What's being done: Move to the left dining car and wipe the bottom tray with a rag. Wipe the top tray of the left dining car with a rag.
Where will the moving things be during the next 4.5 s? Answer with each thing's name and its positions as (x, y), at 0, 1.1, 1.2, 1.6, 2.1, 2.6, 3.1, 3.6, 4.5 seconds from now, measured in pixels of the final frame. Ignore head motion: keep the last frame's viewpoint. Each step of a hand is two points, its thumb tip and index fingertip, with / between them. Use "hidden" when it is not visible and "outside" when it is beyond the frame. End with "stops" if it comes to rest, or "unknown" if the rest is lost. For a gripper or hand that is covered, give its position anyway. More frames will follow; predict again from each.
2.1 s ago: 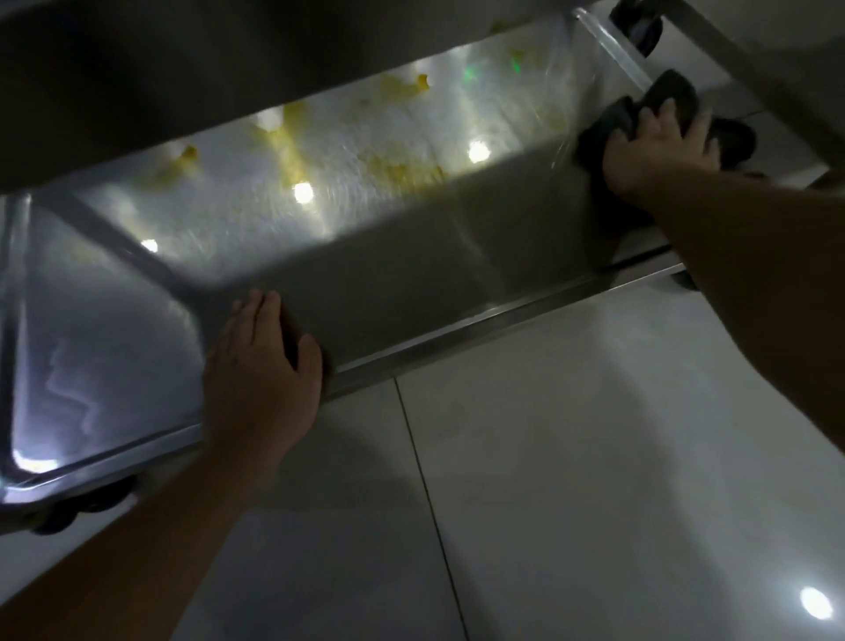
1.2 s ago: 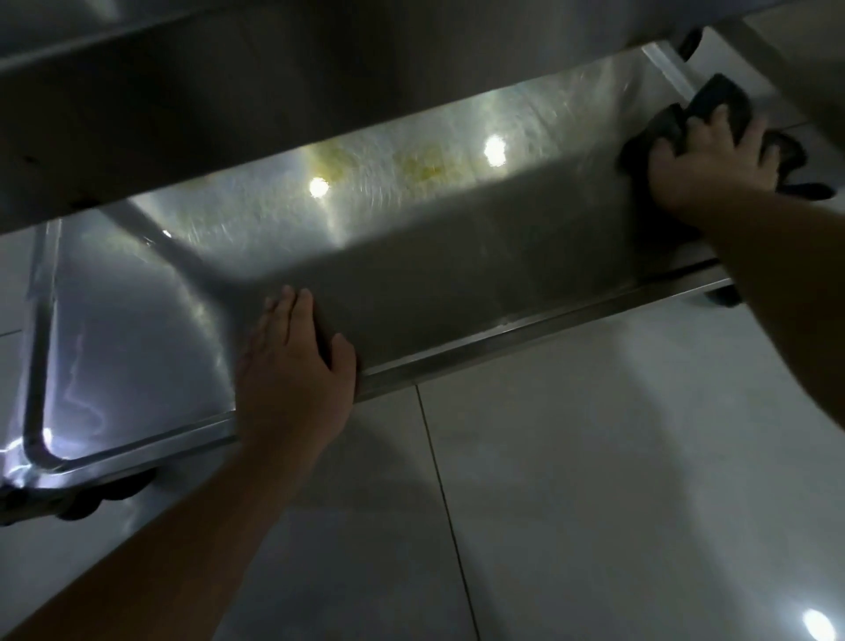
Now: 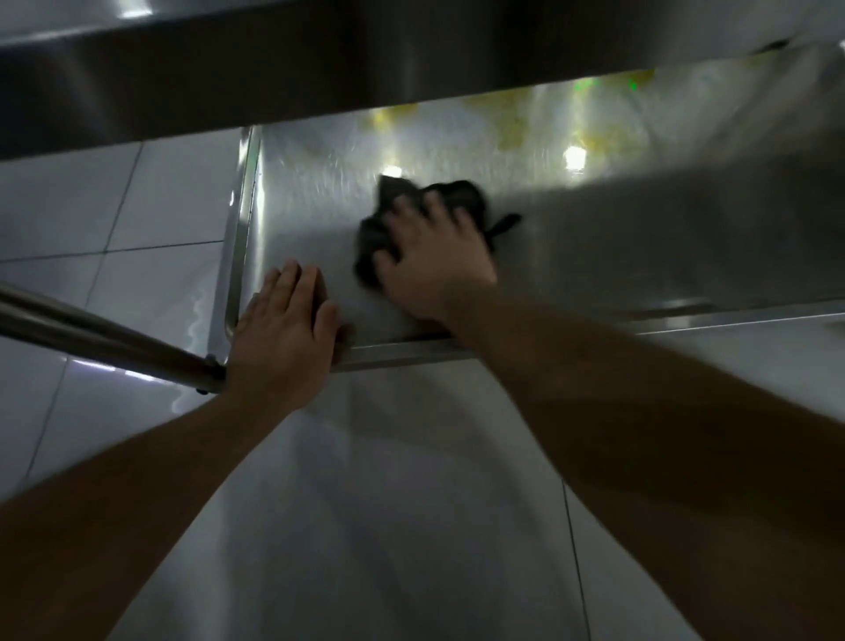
dark cleaning rag: (422, 231) (638, 277) (721, 255) outside (563, 301) (538, 484) hidden hidden hidden
left hand: (326, 299)/(307, 265) (325, 295)/(309, 277) (326, 297)/(309, 284) (333, 294)/(313, 278) (320, 303)/(297, 276) (439, 575)/(403, 518) unknown
right hand: (383, 251)/(392, 211) (610, 337)/(593, 267) (677, 298)/(674, 236) outside (525, 351)/(540, 311) (520, 513)/(576, 504) unknown

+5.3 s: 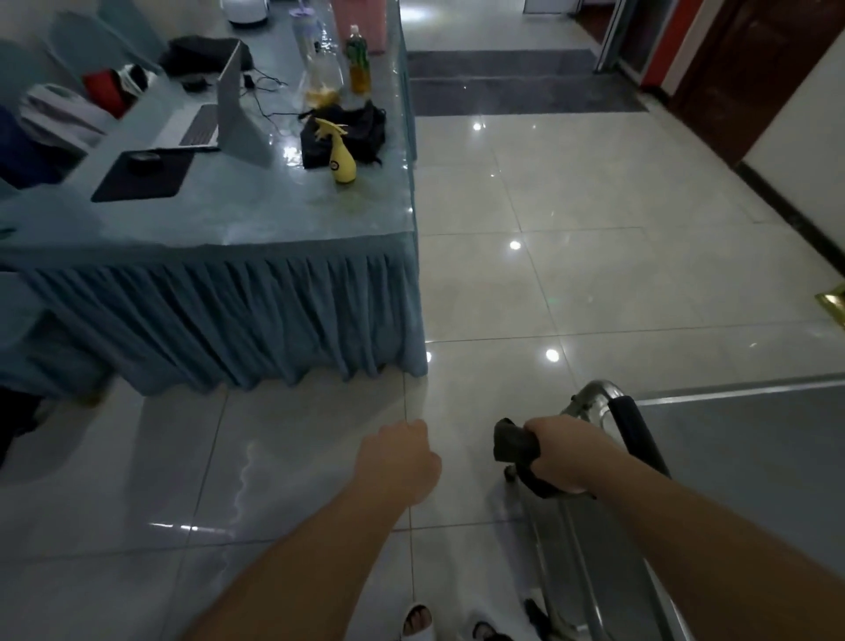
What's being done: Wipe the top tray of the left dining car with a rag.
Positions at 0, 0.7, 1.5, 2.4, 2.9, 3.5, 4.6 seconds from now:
dark cleaning rag: (520, 452) (511, 268) (587, 225) (749, 268) (792, 275) (761, 309) (704, 416)
left hand: (429, 446)/(422, 435) (454, 244)/(449, 246) (550, 188)/(550, 189) (737, 210)/(739, 215) (810, 247)/(812, 258) (779, 280)/(780, 291) (714, 409)/(719, 420)
right hand: (540, 456)/(532, 455) (525, 275)/(518, 274) (594, 232)/(593, 234) (747, 276)/(747, 278) (780, 274)/(785, 276) (751, 303)/(753, 310) (699, 412)/(701, 415)

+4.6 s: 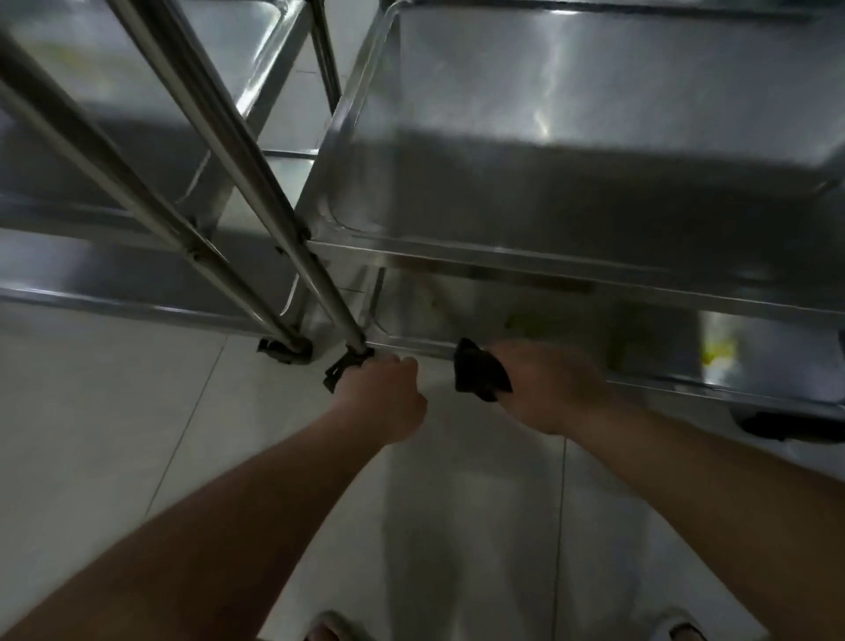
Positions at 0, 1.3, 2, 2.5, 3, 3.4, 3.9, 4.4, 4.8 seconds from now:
dark cleaning rag: (483, 371) (394, 308) (561, 325) (450, 276) (462, 242) (476, 279) (418, 223) (403, 305) (494, 320)
left hand: (418, 390)/(410, 369) (355, 304)/(350, 301) (352, 294)/(352, 308) (352, 292)/(351, 303) (351, 294)/(352, 305) (352, 292)/(354, 306) (354, 293)/(350, 307) (351, 292)/(349, 306) (351, 286)/(352, 300)
right hand: (487, 387)/(490, 378) (372, 332)/(373, 307) (531, 312)/(555, 298) (422, 288)/(424, 263) (431, 245)/(442, 228) (453, 292)/(450, 268) (389, 235)/(395, 210) (375, 321)/(370, 296) (470, 338)/(465, 310)

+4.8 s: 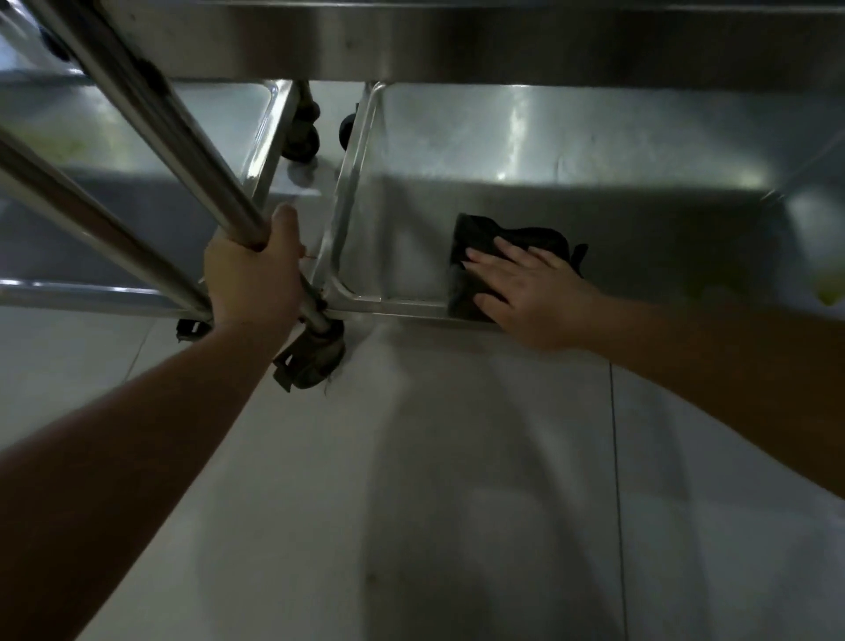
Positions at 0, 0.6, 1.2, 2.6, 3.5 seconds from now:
dark cleaning rag: (508, 264) (622, 278) (625, 268) outside outside
left hand: (283, 209)/(293, 241) (548, 296)/(536, 307) (553, 250)/(539, 224) (585, 269)/(550, 239) (582, 276)/(544, 235)
right hand: (477, 293)/(465, 257) (586, 305)/(568, 263) (591, 289)/(569, 257) outside (839, 175)/outside

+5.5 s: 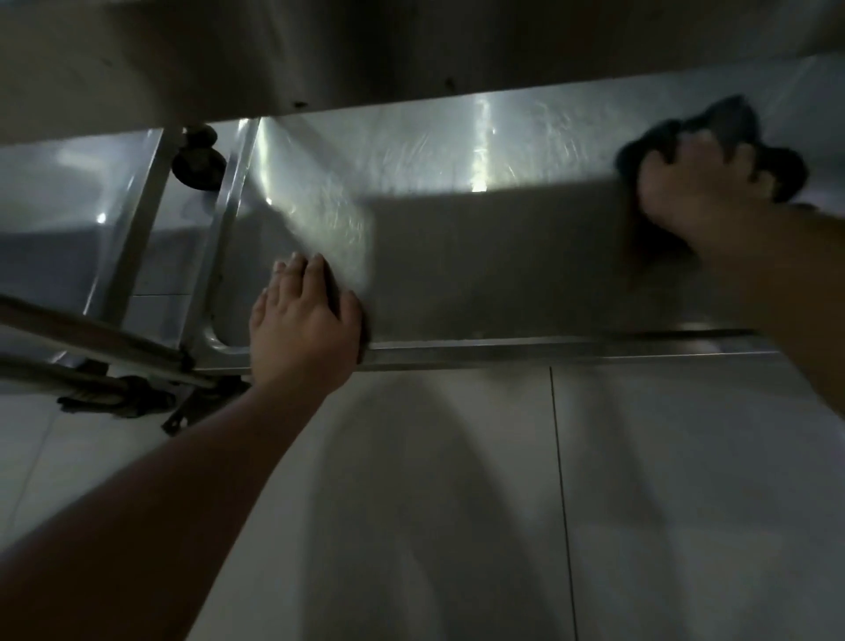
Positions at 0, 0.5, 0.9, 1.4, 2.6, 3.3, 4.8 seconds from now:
dark cleaning rag: (710, 159) (535, 268) (612, 158) (430, 260) (797, 294) (527, 372) hidden
left hand: (346, 288)/(313, 254) (333, 294)/(312, 252) (337, 293)/(309, 251) (334, 293)/(304, 260) (345, 296)/(321, 263) (441, 340)/(433, 312) unknown
right hand: (659, 123)/(694, 107) (517, 313)/(494, 275) (557, 156)/(583, 135) (405, 294)/(394, 254) (724, 320)/(745, 276) (524, 409)/(507, 373) unknown

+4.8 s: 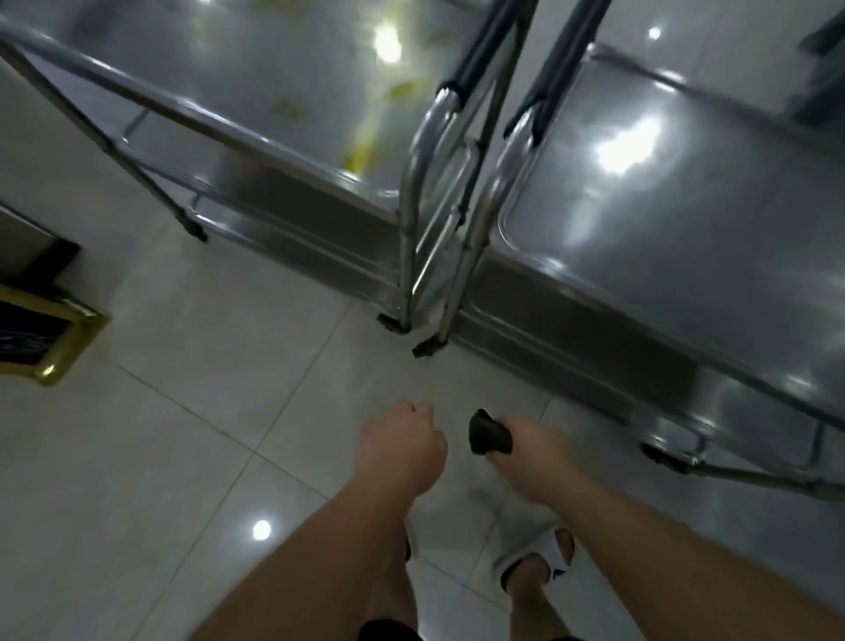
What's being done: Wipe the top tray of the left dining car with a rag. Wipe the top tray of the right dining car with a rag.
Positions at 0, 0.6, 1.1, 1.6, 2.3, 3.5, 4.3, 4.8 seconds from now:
dark cleaning rag: (491, 434) (213, 208) outside outside outside outside outside outside
left hand: (437, 424)/(424, 417) (156, 257)/(159, 257) outside outside outside outside outside outside
right hand: (487, 450)/(488, 445) (199, 235)/(212, 214) (52, 1)/outside outside outside outside outside outside

